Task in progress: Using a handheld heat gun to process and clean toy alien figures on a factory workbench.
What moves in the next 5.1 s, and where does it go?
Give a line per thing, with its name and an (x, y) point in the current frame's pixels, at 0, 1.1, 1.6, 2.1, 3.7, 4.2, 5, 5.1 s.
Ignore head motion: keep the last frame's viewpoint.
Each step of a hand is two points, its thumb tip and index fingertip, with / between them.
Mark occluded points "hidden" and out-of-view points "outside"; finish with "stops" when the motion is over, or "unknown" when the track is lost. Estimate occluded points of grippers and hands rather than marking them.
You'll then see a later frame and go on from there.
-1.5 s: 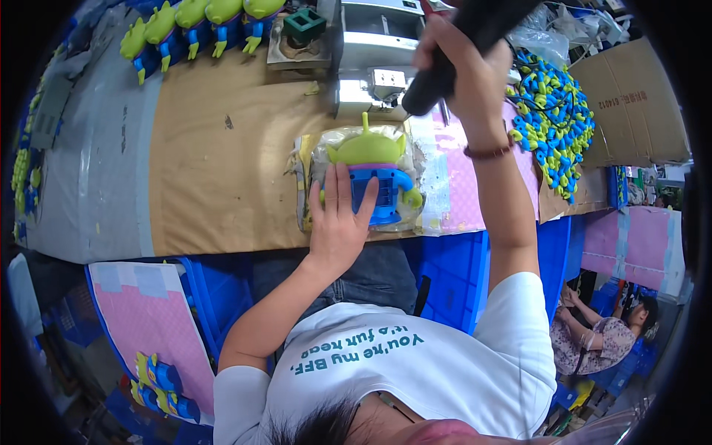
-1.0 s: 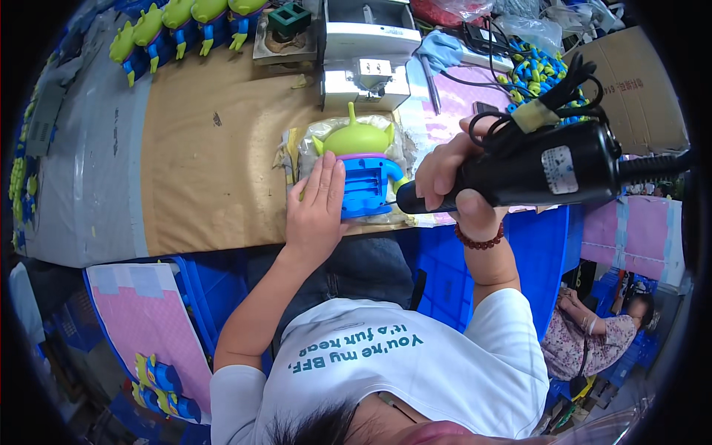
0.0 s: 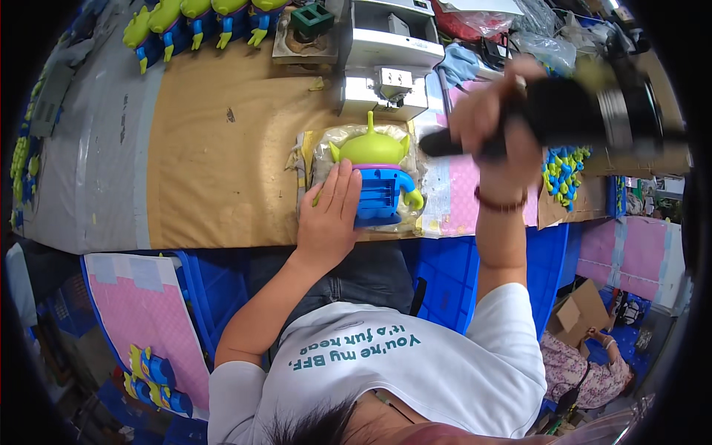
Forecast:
black electric screwdriver: (551, 117) (450, 39) (537, 112) (534, 172) (473, 218) (544, 153) (507, 137) (509, 138)
green and blue toy alien: (372, 178) (372, 178) (370, 183) (367, 182) (370, 177) (141, 69) (126, 41) (126, 41)
left hand: (356, 223)/(357, 173) (356, 222)/(357, 173) (384, 200)/(378, 167) (370, 206)/(365, 200) (350, 216)/(328, 180) (140, 104)/(147, 103) (150, 123)/(129, 110) (147, 176)/(125, 158)
right hand: (499, 121)/(503, 69) (416, 20)/(417, 15) (506, 116)/(475, 26) (511, 201)/(477, 51) (395, 263)/(397, 193) (558, 148)/(547, 122) (519, 126)/(508, 111) (519, 122)/(506, 107)

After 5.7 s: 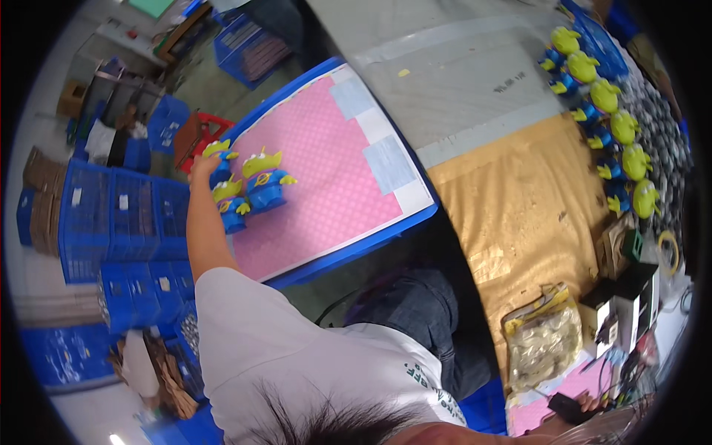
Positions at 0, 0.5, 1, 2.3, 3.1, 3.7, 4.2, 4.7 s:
black electric screwdriver: (573, 409) (586, 444) (647, 372) (605, 420) (592, 427) (652, 364) (631, 397) (611, 399)
green and blue toy alien: (218, 159) (208, 141) (510, 271) (549, 345) stops
left hand: (222, 163)/(205, 160) (210, 138)/(202, 137) (451, 247)/(489, 235) (523, 358)/(546, 376) (529, 366)/(548, 374) (511, 348)/(546, 355) (510, 350)/(547, 318) (513, 352)/(547, 323)
right hand: (598, 438)/(605, 421) (590, 436)/(607, 424) (654, 351)/(660, 345) (592, 407)/(609, 387) (573, 415)/(596, 403) (651, 342)/(645, 342) (633, 393)/(659, 362) (590, 392)/(623, 370)

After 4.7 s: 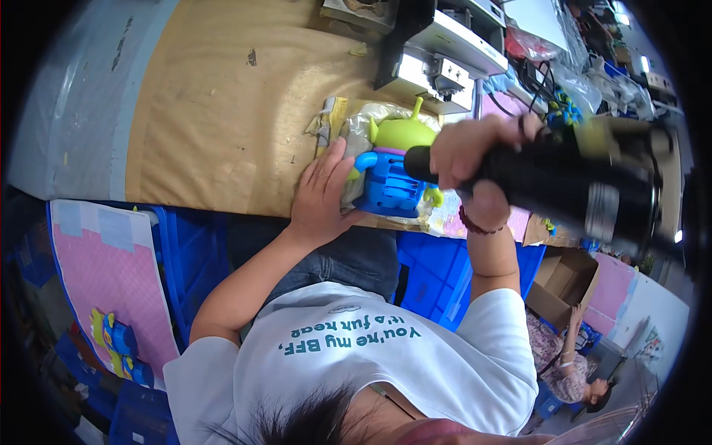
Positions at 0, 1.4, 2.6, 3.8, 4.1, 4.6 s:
black electric screwdriver: (540, 184) (592, 159) (559, 252) (506, 61) (572, 135) (541, 238)
right hand: (473, 209)/(508, 118) (582, 149)/(574, 112) (514, 269)/(542, 191) (502, 22)/(494, 32) (586, 109)/(556, 88) (452, 254)/(499, 174)

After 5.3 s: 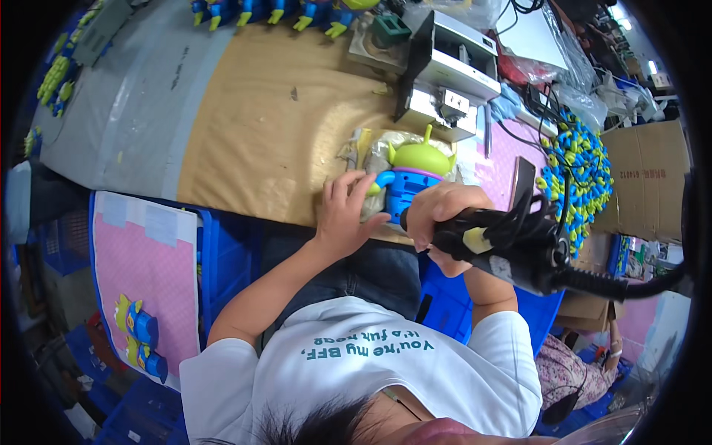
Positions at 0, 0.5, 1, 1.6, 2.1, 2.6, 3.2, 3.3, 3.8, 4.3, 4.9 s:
black electric screwdriver: (495, 243) (587, 188) (543, 175) (539, 174) (521, 169) (534, 205) (561, 98) (526, 83) (514, 103) (559, 165) (532, 195)
green and blue toy alien: (415, 181) (391, 159) (160, 10) (176, 6) stops
green and blue toy alien: (137, 323) (137, 323) (137, 323) (137, 323) (140, 315) (123, 303) (419, 187) (421, 184) (417, 184) (416, 183) (419, 178)
left hand: (386, 218)/(371, 174) (348, 157)/(355, 166) (162, 26)/(153, 33) (198, 146)/(187, 120) (147, 310)/(120, 322) (132, 292)/(110, 302) (405, 195)/(437, 190) (410, 191)/(436, 187) (408, 271)/(425, 247) (403, 221)/(443, 204) (418, 215)/(440, 201)
right hand: (421, 250)/(439, 211) (614, 194)/(610, 155) (558, 170)/(550, 152) (554, 158)/(545, 141) (541, 154)/(528, 134) (554, 198)/(546, 173) (525, 77)/(532, 64) (503, 59)/(511, 46) (505, 75)/(504, 60) (535, 172)/(538, 109) (476, 217)/(504, 169)

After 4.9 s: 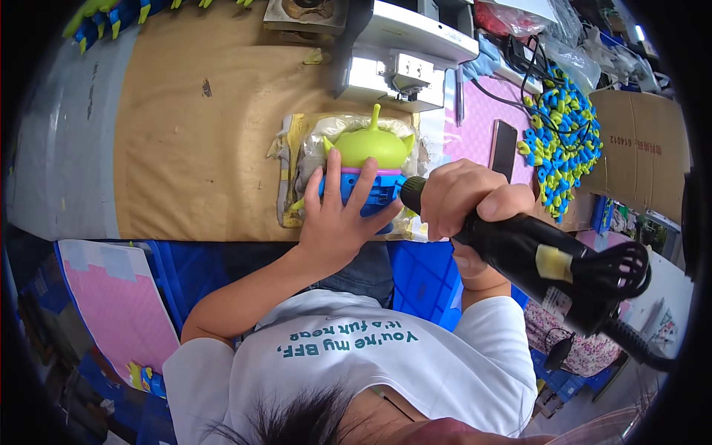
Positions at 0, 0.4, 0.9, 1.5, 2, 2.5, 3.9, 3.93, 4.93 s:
black electric screwdriver: (523, 247) (521, 241) (588, 136) (549, 125) (468, 220) (442, 220) (428, 203) (428, 204) (487, 40)
green and blue toy alien: (368, 178) (368, 175) (367, 182) (366, 183) (360, 182) (354, 181) (340, 178) (342, 179) (365, 181)
left hand: (375, 213)/(400, 197) (376, 214)/(398, 200) (339, 226)/(326, 175) (341, 222)/(316, 176) (344, 221)/(319, 177) (348, 228)/(321, 181) (319, 206)/(322, 181) (319, 206)/(322, 181) (326, 217)/(315, 175)
right hand: (439, 261)/(485, 211) (448, 267)/(485, 207) (563, 123)/(566, 74) (559, 108)/(531, 33) (397, 244)/(438, 138) (408, 270)/(433, 198) (413, 261)/(430, 197) (412, 263)/(429, 197) (454, 11)/outside

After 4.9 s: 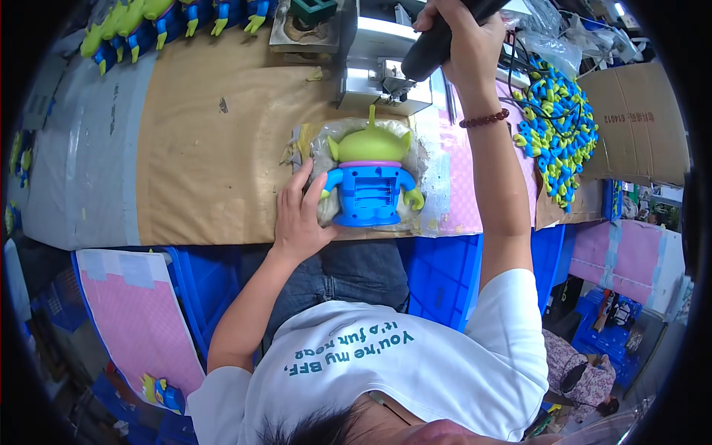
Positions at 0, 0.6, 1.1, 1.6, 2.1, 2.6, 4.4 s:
black electric screwdriver: (451, 33) (532, 215) (517, 250) (512, 265) (506, 261) (445, 34) (566, 209)
left hand: (337, 219)/(324, 174) (341, 217)/(324, 172) (342, 218)/(324, 174) (341, 217)/(324, 173) (340, 216)/(323, 172) (340, 218)/(325, 173) (359, 188)/(339, 181)
right hand: (418, 14)/(420, 3) (474, 237)/(502, 140) (463, 284)/(480, 220) (453, 298)/(474, 236) (454, 293)/(462, 236) (421, 7)/outside (563, 248)/(572, 153)

